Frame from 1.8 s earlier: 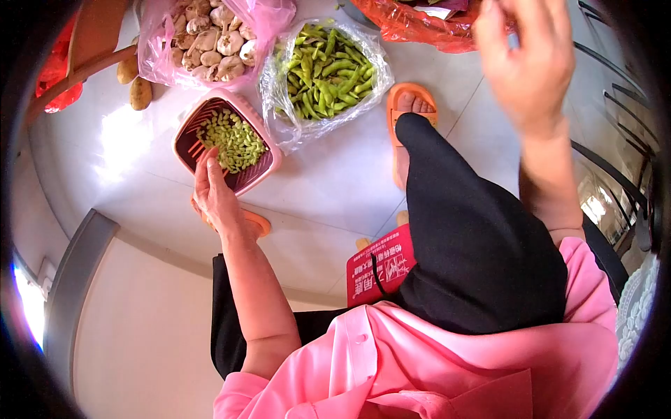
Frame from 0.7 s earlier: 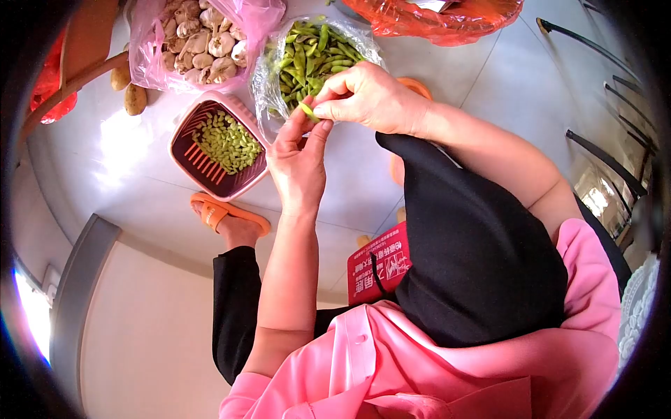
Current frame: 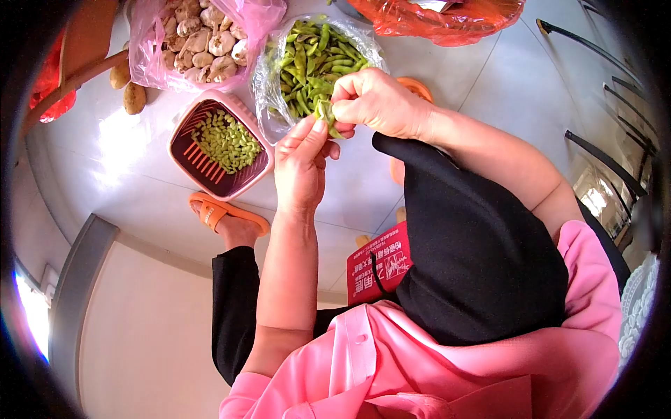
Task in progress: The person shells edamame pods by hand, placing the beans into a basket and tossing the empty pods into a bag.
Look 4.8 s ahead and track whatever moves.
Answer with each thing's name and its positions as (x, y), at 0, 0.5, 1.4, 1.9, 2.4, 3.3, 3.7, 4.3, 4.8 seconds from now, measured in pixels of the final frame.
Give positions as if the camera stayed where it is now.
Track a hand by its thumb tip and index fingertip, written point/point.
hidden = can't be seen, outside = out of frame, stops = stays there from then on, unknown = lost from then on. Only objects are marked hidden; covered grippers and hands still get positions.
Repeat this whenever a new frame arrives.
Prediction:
green edamame pod: (327, 116) (319, 110) (327, 126) (343, 138) (366, 27) hidden hidden hidden hidden
green edamame pod: hidden hidden hidden hidden hidden (324, 93) (316, 112) (330, 123) (337, 122)
left hand: (326, 120)/(337, 111) (321, 122)/(321, 117) (330, 123)/(326, 124) (344, 138)/(343, 131) (262, 144)/(274, 135) (298, 122)/(294, 105) (325, 120)/(316, 106) (343, 136)/(327, 120) (347, 136)/(331, 124)
right hand: (334, 114)/(342, 117) (325, 133)/(331, 120) (337, 132)/(349, 133) (352, 138)/(366, 137) (399, 52)/(391, 32) (330, 94)/(330, 90) (330, 112)/(334, 110) (341, 124)/(344, 122) (348, 131)/(350, 127)

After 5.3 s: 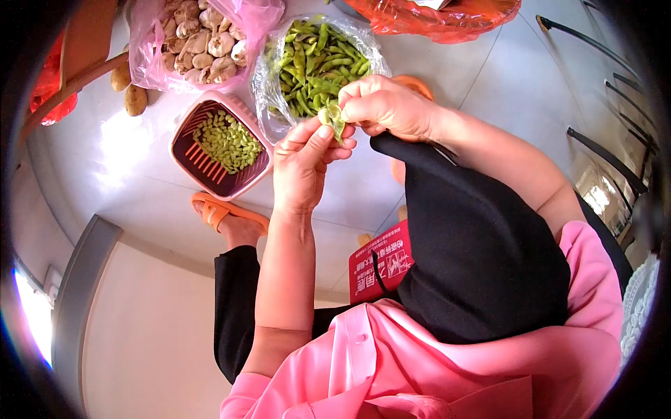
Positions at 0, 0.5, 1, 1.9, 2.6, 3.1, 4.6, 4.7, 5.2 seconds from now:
green edamame pod: (332, 118) (318, 113) (328, 115) hidden hidden hidden hidden hidden hidden
green edamame pod: hidden hidden hidden hidden hidden (333, 100) (339, 112) (334, 110) (334, 105)
left hand: (329, 127)/(336, 113) (322, 117)/(328, 110) (319, 122)/(336, 107) (219, 154)/(225, 147) (345, 123)/(344, 108) (324, 110)/(325, 94) (325, 111)/(346, 95) (325, 109)/(340, 97) (333, 107)/(333, 103)
right hand: (345, 114)/(347, 119) (335, 118)/(337, 126) (338, 126)/(346, 126) (433, 6)/outside (349, 60)/(349, 56) (332, 92)/(339, 106) (349, 101)/(351, 109) (344, 104)/(348, 110) (340, 112)/(346, 101)

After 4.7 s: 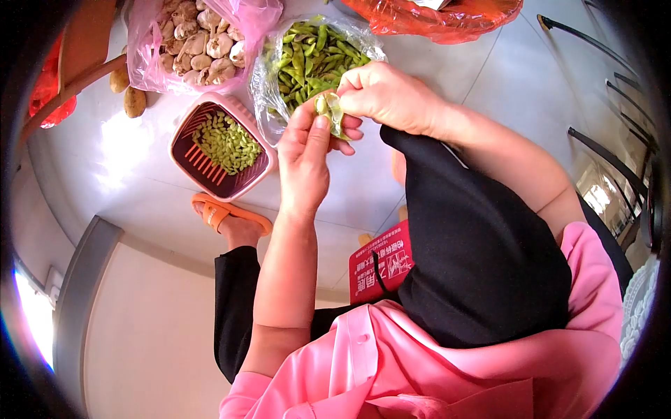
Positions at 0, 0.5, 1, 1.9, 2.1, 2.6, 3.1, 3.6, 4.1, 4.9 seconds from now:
green edamame pod: hidden hidden hidden hidden hidden hidden (311, 97) (274, 215) outside outside
left hand: (323, 112)/(339, 100) (331, 110)/(331, 106) (317, 116)/(316, 111) (348, 68)/(338, 62) (344, 66)/(339, 63) (223, 164)/(219, 159) (289, 134)/(275, 119) (300, 237)/(274, 211) outside outside
right hand: (342, 106)/(347, 112) (339, 114)/(345, 103) (334, 118)/(350, 112) (427, 16)/outside (439, 39)/(422, 25) (351, 60)/(357, 50) (322, 110)/(319, 101) (288, 229)/(303, 222) outside outside

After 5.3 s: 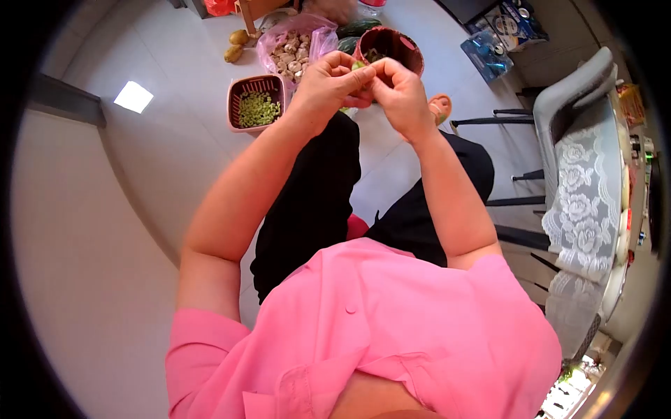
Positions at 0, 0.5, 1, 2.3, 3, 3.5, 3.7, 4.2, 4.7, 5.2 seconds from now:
green edamame pod: (359, 68) (342, 55) (318, 73) hidden hidden hidden hidden hidden hidden hidden
green edamame pod: hidden hidden hidden hidden hidden hidden hidden (327, 93) (320, 104) (317, 104)
left hand: (368, 69)/(364, 66) (344, 54)/(343, 57) (314, 70)/(319, 72) (295, 86)/(298, 85) (327, 78)/(330, 83) (301, 91)/(299, 94) (303, 80)/(296, 72) (311, 97)/(310, 94) (318, 107)/(315, 103) (317, 109)/(311, 108)
right hand: (366, 77)/(362, 75) (349, 57)/(348, 63) (322, 71)/(322, 77) (350, 104)/(363, 107) (351, 107)/(351, 105) (360, 108)/(363, 104) (343, 95)/(343, 85) (329, 95)/(327, 97) (321, 105)/(319, 108) (320, 106)/(321, 108)

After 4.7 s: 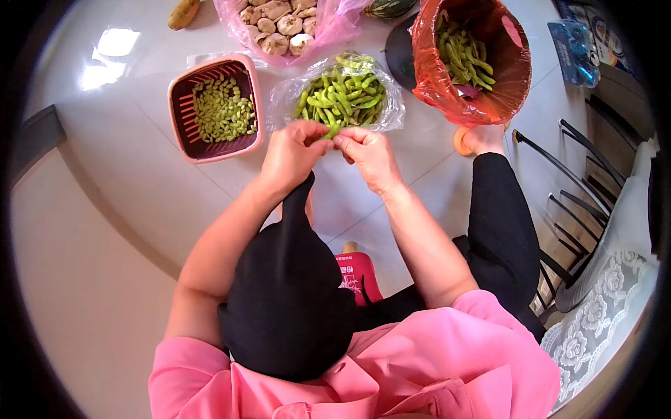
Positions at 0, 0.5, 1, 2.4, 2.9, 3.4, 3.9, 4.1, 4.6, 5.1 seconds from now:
green edamame pod: (332, 133) (328, 138) (330, 135) (331, 139) (319, 132) (348, 126) hidden hidden hidden hidden
left hand: (329, 145)/(324, 129) (327, 152)/(317, 148) (327, 149)/(318, 147) (326, 129)/(322, 143) (325, 132)/(320, 139) (295, 115)/(297, 119) (299, 95)/(298, 89) (310, 93)/(311, 84) (306, 94)/(308, 90) (217, 118)/(220, 105)
right hand: (335, 139)/(332, 142) (333, 145)/(334, 146) (333, 145)/(337, 146) (334, 128)/(326, 136) (334, 135)/(333, 125) (361, 126)/(349, 120) (475, 82)/(481, 60) (393, 95)/(388, 82) (354, 110)/(348, 102) (333, 87)/(339, 80)

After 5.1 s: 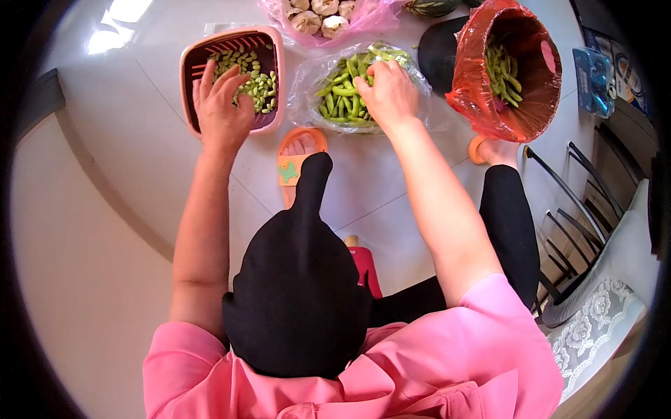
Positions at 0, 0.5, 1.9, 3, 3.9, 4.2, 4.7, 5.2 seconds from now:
green edamame pod: hidden hidden (343, 104) (347, 120) (355, 117) (521, 106) hidden hidden
left hand: (237, 93)/(242, 79) (345, 115)/(361, 95) (343, 107)/(344, 97) (342, 111)/(354, 109) (340, 120)/(349, 116) (284, 103)/(303, 86) (243, 104)/(217, 87) (318, 128)/(312, 93)
right hand: (366, 77)/(373, 71) (359, 108)/(355, 107) (352, 112)/(350, 110) (350, 129)/(355, 125) (357, 126)/(353, 120) (517, 115)/(530, 90) (391, 100)/(386, 86) (351, 79)/(359, 73)

